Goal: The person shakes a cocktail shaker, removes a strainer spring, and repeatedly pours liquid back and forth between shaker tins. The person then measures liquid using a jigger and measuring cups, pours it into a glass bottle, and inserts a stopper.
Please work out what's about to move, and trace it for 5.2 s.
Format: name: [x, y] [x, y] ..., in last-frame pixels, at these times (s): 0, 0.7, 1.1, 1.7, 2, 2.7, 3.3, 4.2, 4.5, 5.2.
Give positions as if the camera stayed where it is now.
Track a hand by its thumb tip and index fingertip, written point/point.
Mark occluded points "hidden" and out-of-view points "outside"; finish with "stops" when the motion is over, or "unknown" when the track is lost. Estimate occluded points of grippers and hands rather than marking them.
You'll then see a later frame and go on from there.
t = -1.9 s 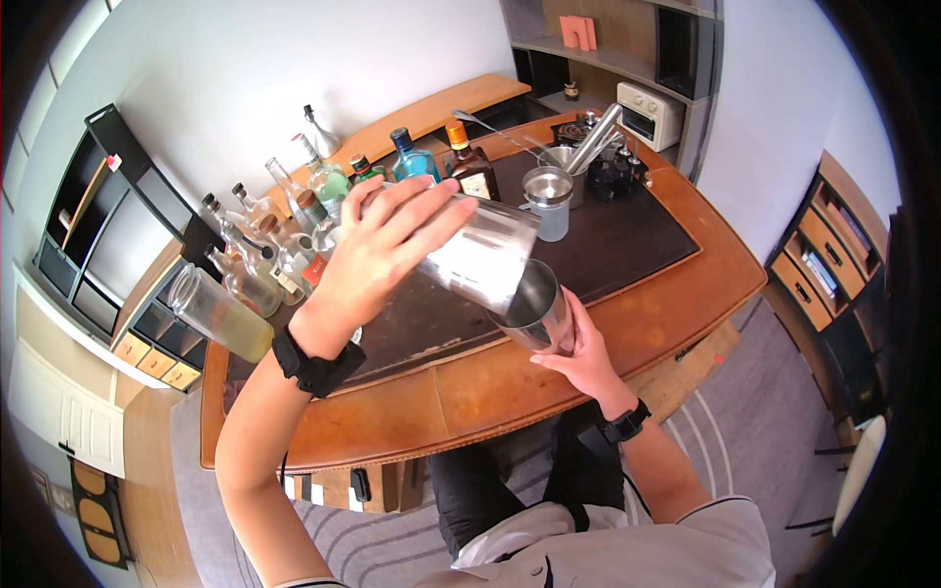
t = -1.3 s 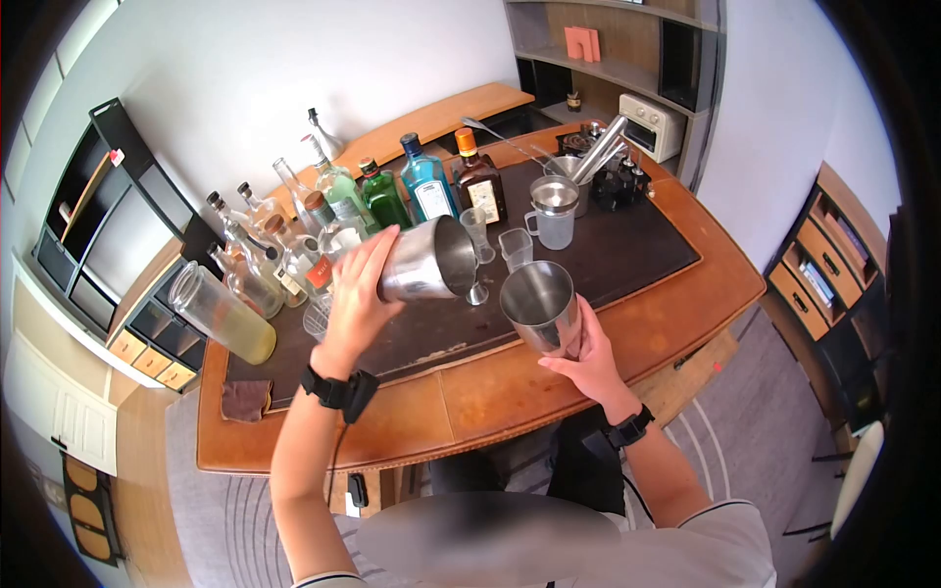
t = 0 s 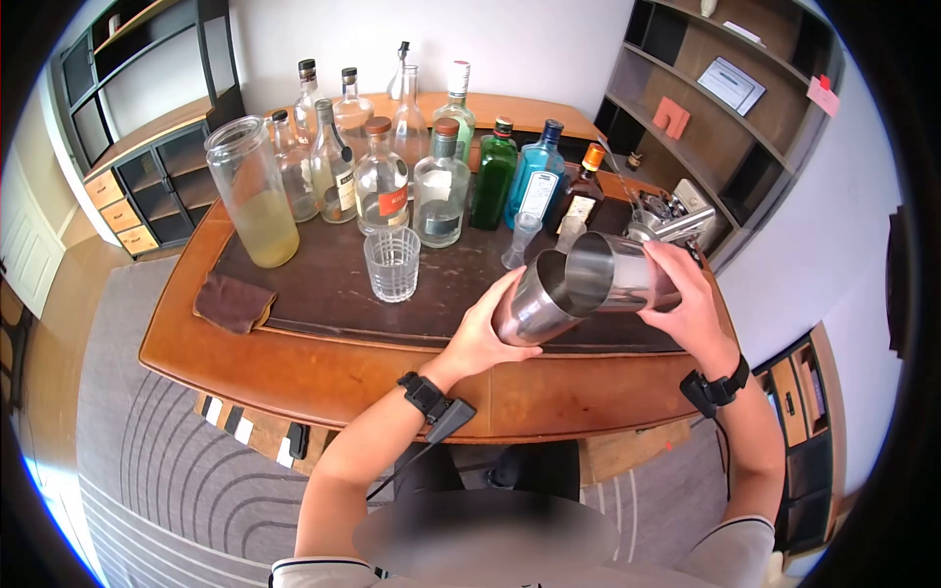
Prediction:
steel shaker tin: hidden [534, 302] [534, 304] [535, 302] [539, 299] [537, 298] [535, 297] [515, 273] [511, 271] [545, 261]
steel shaker tin: [620, 273] [609, 230] [602, 240] [603, 250] [638, 225] [611, 243] [624, 244] [582, 325] [562, 328] [562, 333]
right hand: [647, 310]/[648, 245] [652, 223]/[609, 244] [641, 235]/[593, 248] [649, 240]/[608, 244] [670, 229]/[638, 225] [654, 244]/[622, 230] [660, 245]/[629, 232] [569, 378]/[600, 316] [551, 376]/[580, 310] [552, 379]/[577, 311]

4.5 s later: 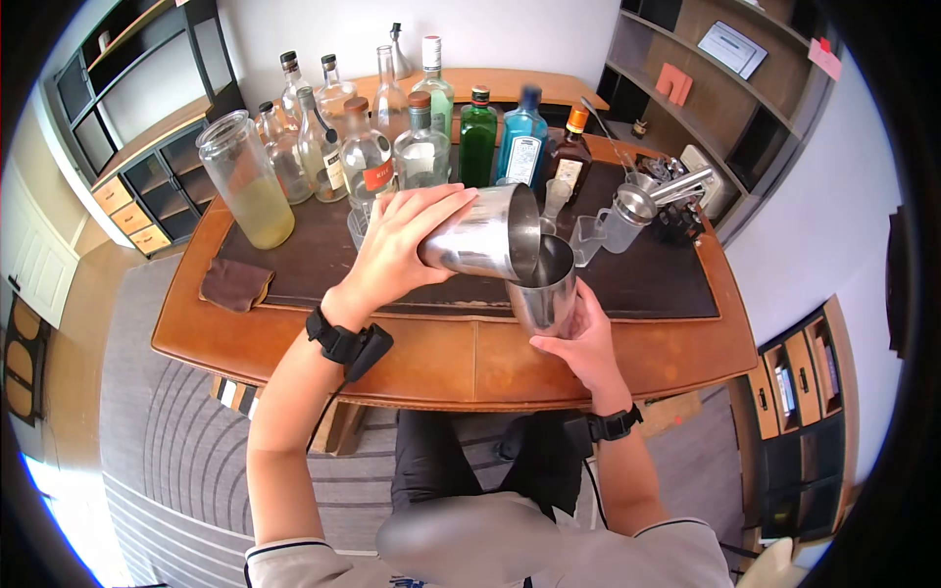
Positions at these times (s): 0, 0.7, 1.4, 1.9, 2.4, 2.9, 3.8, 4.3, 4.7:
steel shaker tin: [478, 232] [506, 219] [599, 215] [565, 210] [575, 225] [600, 227] [533, 217] [497, 247] [507, 260]
steel shaker tin: [544, 291] [543, 296] [550, 309] [552, 301] [553, 307] [548, 311] [554, 296] [591, 286] [605, 253]
left hand: [441, 267]/[466, 189] [446, 212]/[539, 197] [572, 184]/[638, 235] [520, 173]/[599, 213] [529, 186]/[605, 211] [547, 182]/[628, 212] [466, 197]/[565, 190] [483, 296]/[475, 211] [497, 312]/[488, 225]
right hand: [532, 340]/[564, 273] [533, 343]/[561, 274] [540, 347]/[569, 279] [541, 349]/[570, 279] [542, 350]/[571, 279] [539, 350]/[571, 280] [539, 351]/[572, 280] [571, 339]/[604, 278] [613, 304]/[635, 233]

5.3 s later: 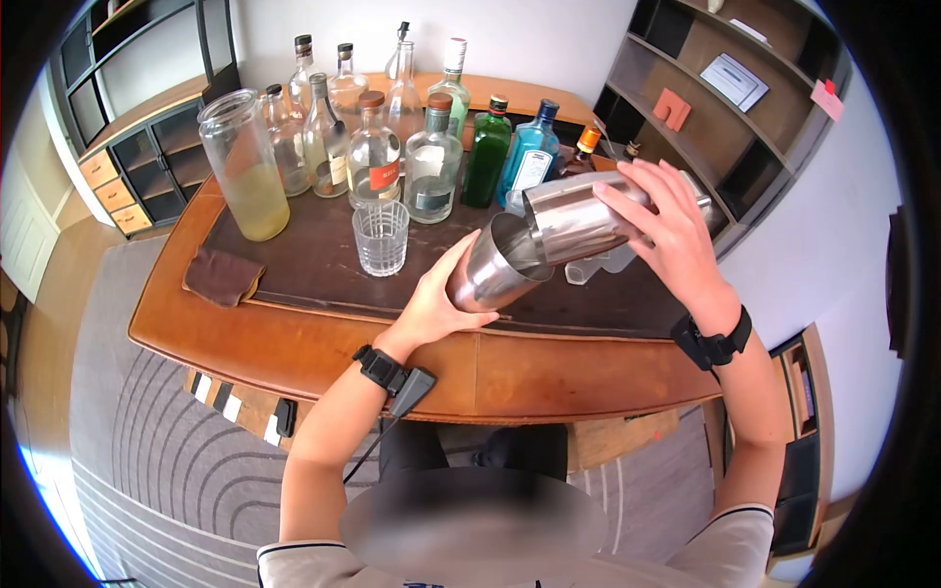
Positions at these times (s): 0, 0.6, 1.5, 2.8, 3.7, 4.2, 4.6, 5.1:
steel shaker tin: [497, 265] [495, 264] [493, 263] hidden [480, 250] [472, 239] [495, 242] [519, 240]
steel shaker tin: [585, 215] [566, 148] [568, 184] [559, 224] [614, 230] [548, 300] [550, 304] [553, 308]
right hand: [636, 228]/[601, 186] [635, 143]/[571, 144] [626, 189]/[579, 173] [610, 221]/[571, 203] [612, 279]/[641, 219] [543, 355]/[572, 292] stops

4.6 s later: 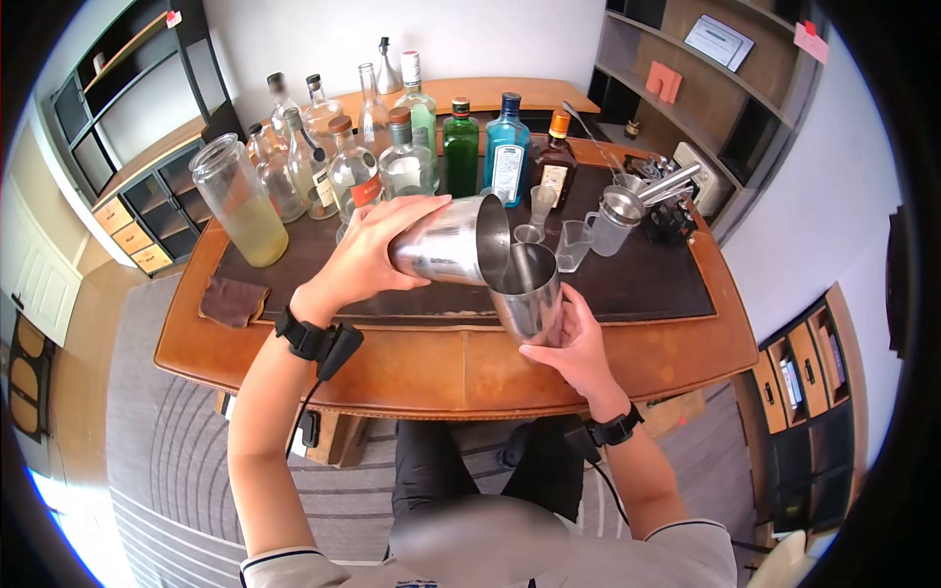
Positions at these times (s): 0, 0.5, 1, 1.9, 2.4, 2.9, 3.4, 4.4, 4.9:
steel shaker tin: [451, 241] [469, 237] [534, 218] [611, 201] [565, 242] [565, 225] [562, 209] [514, 222] [482, 246]
steel shaker tin: [528, 295] [530, 298] [534, 305] [536, 305] [540, 312] [542, 308] [539, 303] [541, 304] [593, 283]
left hand: [419, 284]/[442, 197] [416, 258]/[488, 197] [471, 185]/[570, 193] [570, 152]/[649, 184] [494, 226]/[610, 221] [498, 197]/[606, 200] [508, 173]/[597, 196] [454, 194]/[542, 194] [473, 295]/[457, 213]
right hand: [524, 349]/[551, 282] [526, 353]/[555, 285] [533, 355]/[560, 287] [533, 359]/[564, 288] [533, 359]/[564, 290] [535, 360]/[564, 290] [534, 360]/[563, 291] [534, 363]/[562, 291] [574, 335]/[609, 274]

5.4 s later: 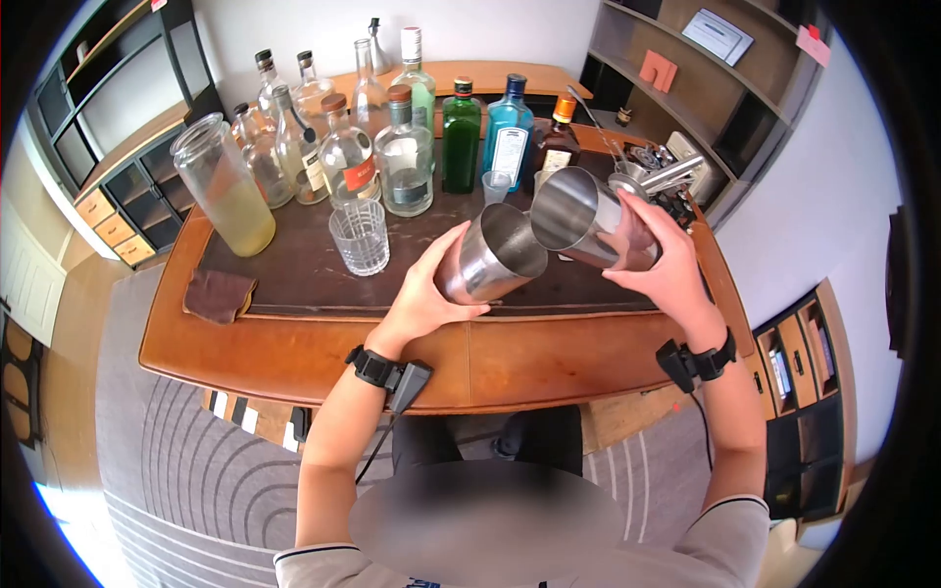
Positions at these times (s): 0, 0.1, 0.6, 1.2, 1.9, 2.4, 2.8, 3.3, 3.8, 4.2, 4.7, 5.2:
steel shaker tin: [487, 252] [486, 255] [473, 252] [468, 248] [478, 256] [477, 258] [476, 257] [476, 258] [479, 260] [474, 261] [474, 250] [454, 232]
steel shaker tin: [593, 222] [582, 216] [555, 177] [500, 142] [539, 157] [545, 168] [552, 181] [552, 190] [552, 196] [545, 202] [612, 238] [546, 292]
right hand: [613, 274]/[620, 191] [615, 260]/[607, 178] [625, 178]/[558, 138] [580, 110]/[491, 112] [604, 141]/[533, 138] [599, 159]/[538, 160] [605, 169]/[551, 167] [605, 179]/[554, 173] [606, 185]/[556, 181] [604, 196]/[553, 181] [610, 295]/[638, 213] [551, 352]/[557, 275]

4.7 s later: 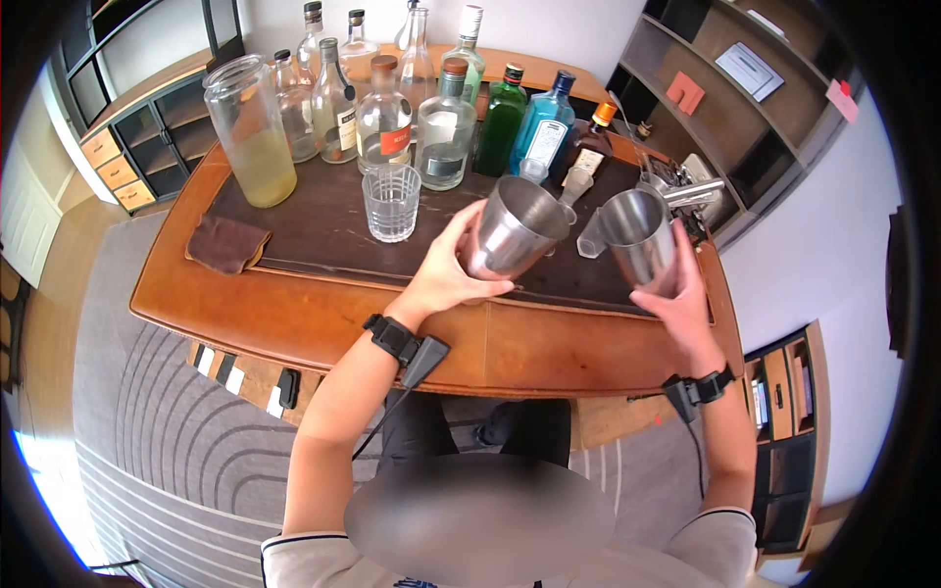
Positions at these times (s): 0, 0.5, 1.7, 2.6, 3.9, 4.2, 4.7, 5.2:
steel shaker tin: [513, 231] [505, 209] [593, 231] [664, 241] [635, 244] [623, 212] [619, 215] [576, 195]
steel shaker tin: [641, 241] [573, 282] [578, 292] [576, 302] [582, 302] [584, 293] [582, 292] [592, 287]
left hand: [511, 289]/[489, 200] [492, 272]/[477, 167] [521, 209]/[631, 210] [646, 191]/[691, 237] [571, 214]/[680, 218] [551, 186]/[666, 203] [546, 182]/[664, 207] [513, 198]/[617, 175]
right hand: [634, 294]/[667, 222] [572, 341]/[583, 268] [572, 344]/[587, 270] [575, 346]/[588, 273] [575, 348]/[593, 272] [576, 349]/[594, 271] stops

